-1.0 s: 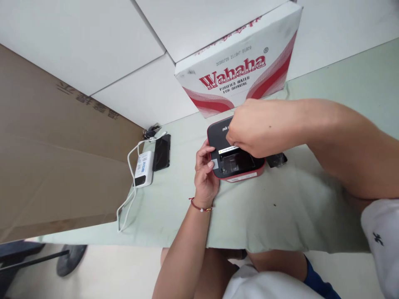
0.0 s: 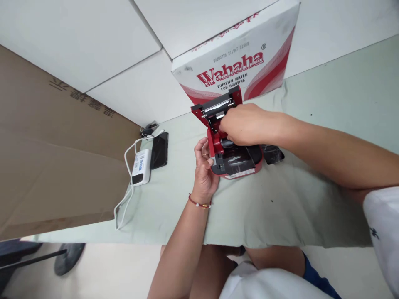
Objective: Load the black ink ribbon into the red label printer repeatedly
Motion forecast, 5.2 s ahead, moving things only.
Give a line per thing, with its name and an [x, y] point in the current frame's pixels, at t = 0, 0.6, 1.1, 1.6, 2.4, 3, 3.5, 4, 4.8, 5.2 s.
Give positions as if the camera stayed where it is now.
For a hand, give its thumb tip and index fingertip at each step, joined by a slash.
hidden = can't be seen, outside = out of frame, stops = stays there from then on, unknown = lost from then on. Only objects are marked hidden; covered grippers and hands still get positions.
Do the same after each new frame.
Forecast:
red and black label printer: [229, 143] [226, 143] [230, 141] [230, 140] [230, 141] [230, 141] [230, 145] [232, 147] [233, 152] [231, 143]
black ribbon roll with long tail: hidden [250, 142] [313, 127] stops
black ribbon roll with short crinkled tail: [272, 154] [272, 154] [266, 139] [274, 139] [251, 146] [233, 151] [236, 154] [233, 155] [233, 155] [232, 144]
left hand: [214, 158]/[206, 139] [214, 157]/[208, 140] [214, 158]/[207, 140] [213, 158]/[207, 140] [214, 158]/[208, 140] [223, 176]/[233, 163] [239, 186]/[236, 173] [202, 165]/[196, 144] [215, 159]/[193, 135] [215, 158]/[201, 137]

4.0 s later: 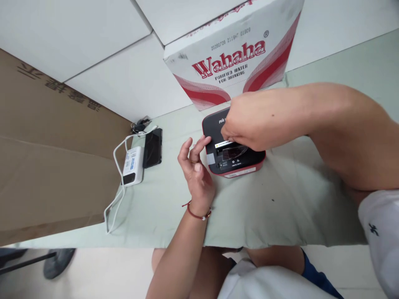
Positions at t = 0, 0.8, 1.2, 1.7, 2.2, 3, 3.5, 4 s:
red and black label printer: [232, 145] [233, 150] [231, 141] [229, 138] [230, 135] [229, 136] [224, 141] [226, 138]
black ribbon roll with long tail: [326, 122] [326, 122] [326, 122] [326, 122] [326, 122] [301, 122] [323, 148] hidden
black ribbon roll with short crinkled tail: [233, 153] [233, 153] [231, 142] [230, 145] [264, 112] [272, 119] stops
left hand: [200, 165]/[193, 142] [214, 158]/[189, 132] [213, 157]/[198, 134] [214, 156]/[204, 135] stops
right hand: [238, 139]/[246, 142] [224, 134]/[231, 141] [234, 126]/[235, 130] [236, 138]/[233, 135] [267, 97]/[254, 92] [274, 106]/[284, 111] [271, 117]/[256, 106] unknown

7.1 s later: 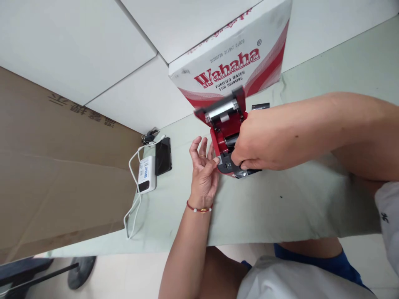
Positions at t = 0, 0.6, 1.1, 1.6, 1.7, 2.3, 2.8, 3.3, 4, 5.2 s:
red and black label printer: [231, 137] [233, 137] [234, 138] [234, 137] [234, 137] [232, 138] [234, 137] [234, 138] [236, 143] [234, 135]
black ribbon roll with long tail: [236, 148] [240, 151] [291, 116] [293, 111] stops
black ribbon roll with short crinkled tail: [261, 106] [261, 106] [261, 106] [260, 115] [260, 116] [243, 146] [241, 150] [241, 154] [237, 144] [240, 156]
left hand: [221, 158]/[200, 139] [219, 155]/[212, 148] [218, 156]/[211, 149] [219, 156]/[212, 149] [218, 157]/[212, 149] [210, 158]/[210, 153] [236, 173]/[241, 164] [236, 176]/[246, 168] [215, 171]/[208, 149] [220, 157]/[200, 140]
right hand: [243, 163]/[256, 160] [240, 139]/[234, 137] [276, 85]/[283, 94] [262, 111]/[268, 108] [264, 110]/[270, 105] [243, 128]/[241, 125] [242, 138]/[244, 137] [229, 113]/[225, 106] [251, 133]/[257, 134] [254, 154]/[265, 158]

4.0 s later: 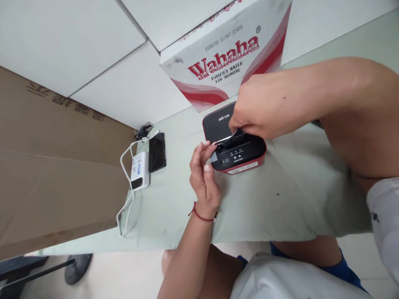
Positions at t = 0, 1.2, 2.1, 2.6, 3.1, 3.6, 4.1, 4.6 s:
red and black label printer: [233, 140] [230, 131] [222, 137] [230, 133] [230, 133] [225, 135] [229, 137] [229, 139]
black ribbon roll with long tail: [292, 107] [292, 107] [292, 107] [292, 107] [274, 126] [252, 149] [238, 154] [239, 153]
black ribbon roll with short crinkled tail: [234, 141] [237, 153] [250, 146] [274, 144] stops
left hand: [210, 169]/[203, 145] [215, 155]/[195, 137] [213, 154]/[205, 145] [213, 154]/[205, 146] [213, 155]/[206, 148] [212, 154]/[207, 149] [209, 154]/[209, 151] [228, 175]/[232, 165]
right hand: [248, 129]/[254, 131] [250, 151]/[262, 156] [242, 114]/[226, 106] [265, 101]/[257, 97] unknown

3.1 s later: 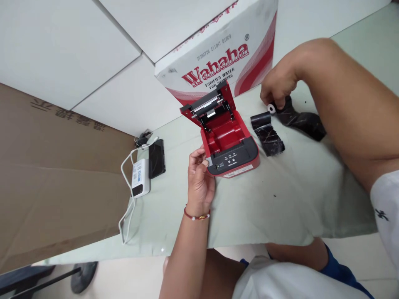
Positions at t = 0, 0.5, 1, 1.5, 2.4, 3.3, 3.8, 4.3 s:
black ribbon roll with long tail: [277, 132] [246, 152] [233, 157] [232, 157] [235, 157] [235, 164] [236, 168] [233, 152]
left hand: [209, 159]/[202, 152] [208, 158]/[204, 153] [205, 159]/[205, 155] [224, 179]/[227, 168] [216, 170]/[197, 152] [208, 156]/[199, 146] [212, 156]/[193, 145] [210, 156]/[206, 151]

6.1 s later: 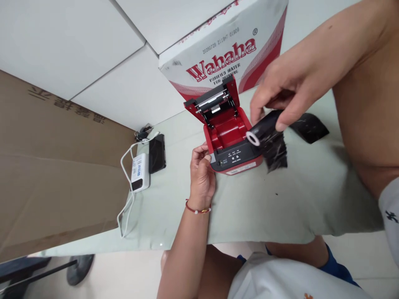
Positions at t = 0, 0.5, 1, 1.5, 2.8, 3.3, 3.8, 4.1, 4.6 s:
black ribbon roll with short crinkled tail: [269, 137] [229, 141] [234, 146] [237, 150] hidden hidden [230, 159] stops
left hand: [211, 152]/[206, 149] [212, 152]/[208, 149] [229, 173]/[231, 159] [230, 176]/[239, 168] [211, 156]/[196, 140] [213, 156]/[196, 140] [212, 157]/[193, 143] [213, 156]/[195, 143] [215, 155]/[199, 144]
right hand: [272, 125]/[257, 120] [232, 134]/[234, 129] [235, 136]/[241, 130] [216, 109]/[208, 106] unknown

